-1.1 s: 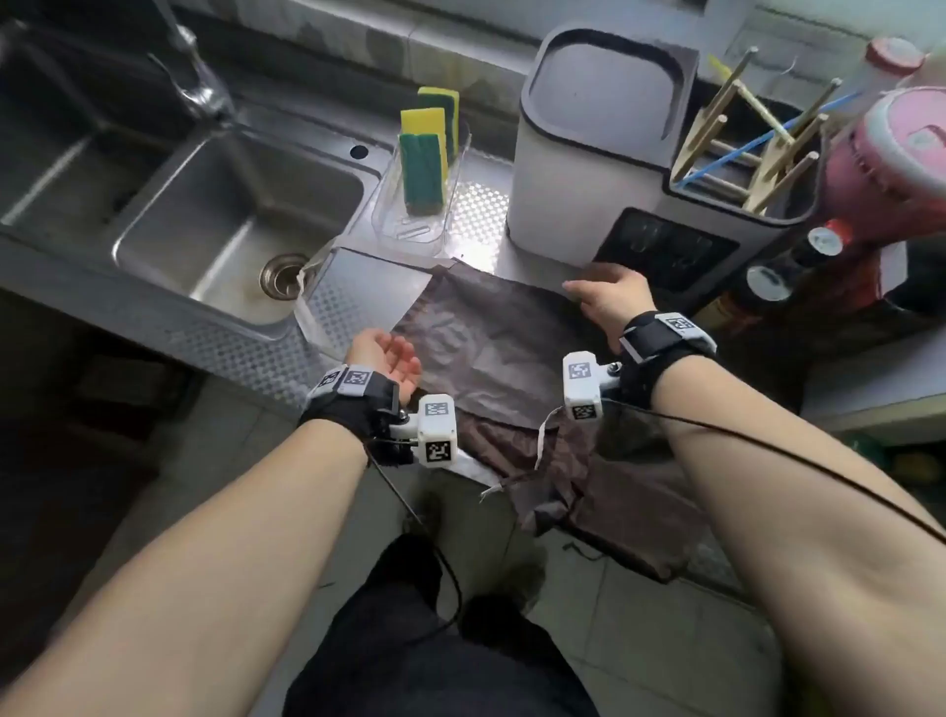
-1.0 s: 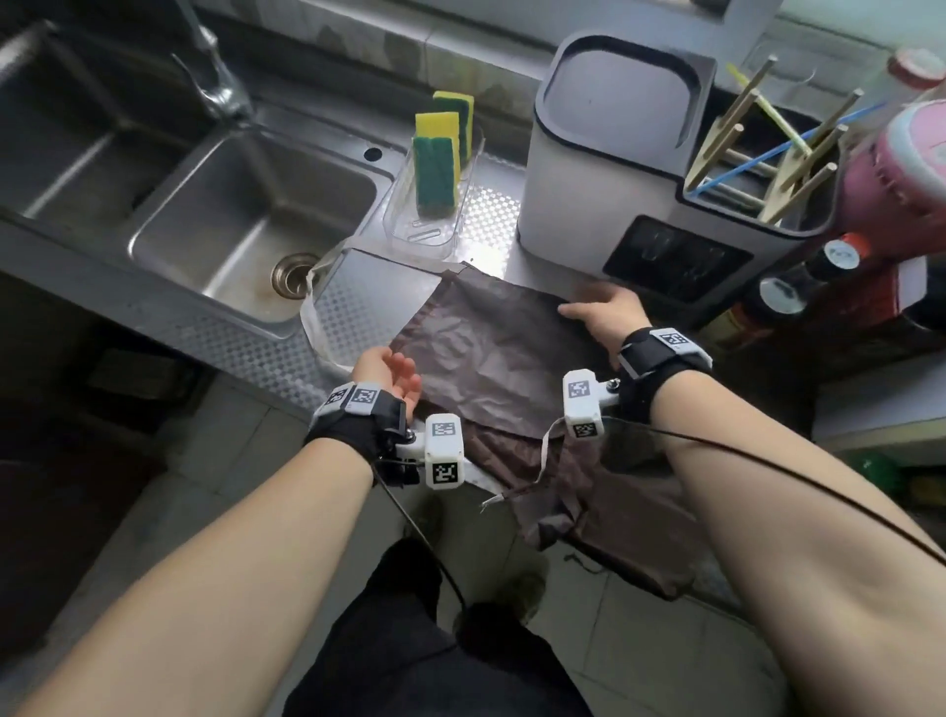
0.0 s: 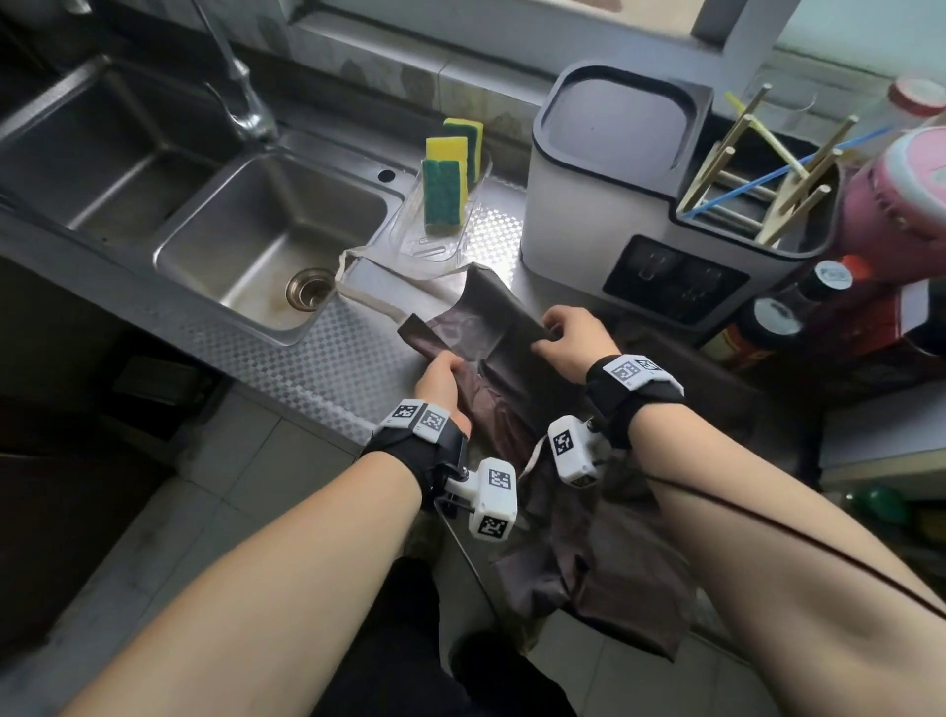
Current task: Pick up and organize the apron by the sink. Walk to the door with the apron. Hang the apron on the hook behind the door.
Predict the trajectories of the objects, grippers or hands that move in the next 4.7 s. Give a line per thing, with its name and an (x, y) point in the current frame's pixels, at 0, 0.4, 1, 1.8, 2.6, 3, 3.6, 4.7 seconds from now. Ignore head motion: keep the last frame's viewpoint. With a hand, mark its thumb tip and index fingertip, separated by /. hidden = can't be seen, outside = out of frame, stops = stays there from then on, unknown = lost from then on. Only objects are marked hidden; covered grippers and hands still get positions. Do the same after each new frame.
dark brown apron: (550, 466) (565, 462) (540, 429) outside hidden hidden hidden hidden
left hand: (473, 358)/(478, 364) (506, 310)/(495, 324) (608, 199)/(584, 218) unknown
right hand: (533, 346)/(539, 338) (526, 333)/(533, 318) (579, 293)/(590, 250) unknown

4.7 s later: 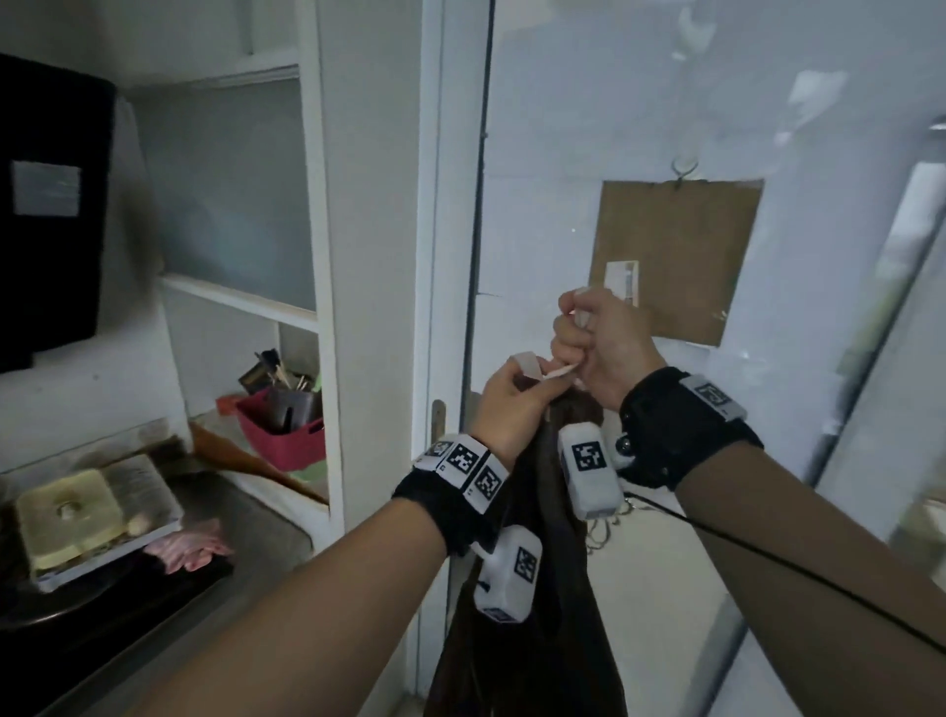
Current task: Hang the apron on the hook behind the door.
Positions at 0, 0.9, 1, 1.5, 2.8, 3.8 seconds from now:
dark brown apron: (540, 614) (573, 412) (573, 398) (595, 372) (598, 448) (585, 443)
left hand: (572, 380)/(558, 371) (616, 183)/(616, 204) (620, 163)/(621, 184) (653, 118)/(647, 149) (654, 262)/(658, 268) (632, 270)/(635, 266)
right hand: (570, 305)/(568, 313) (684, 184)/(676, 208) (696, 168)/(678, 195) (682, 140)/(680, 152) (659, 263)/(664, 268) (654, 269)/(656, 273)

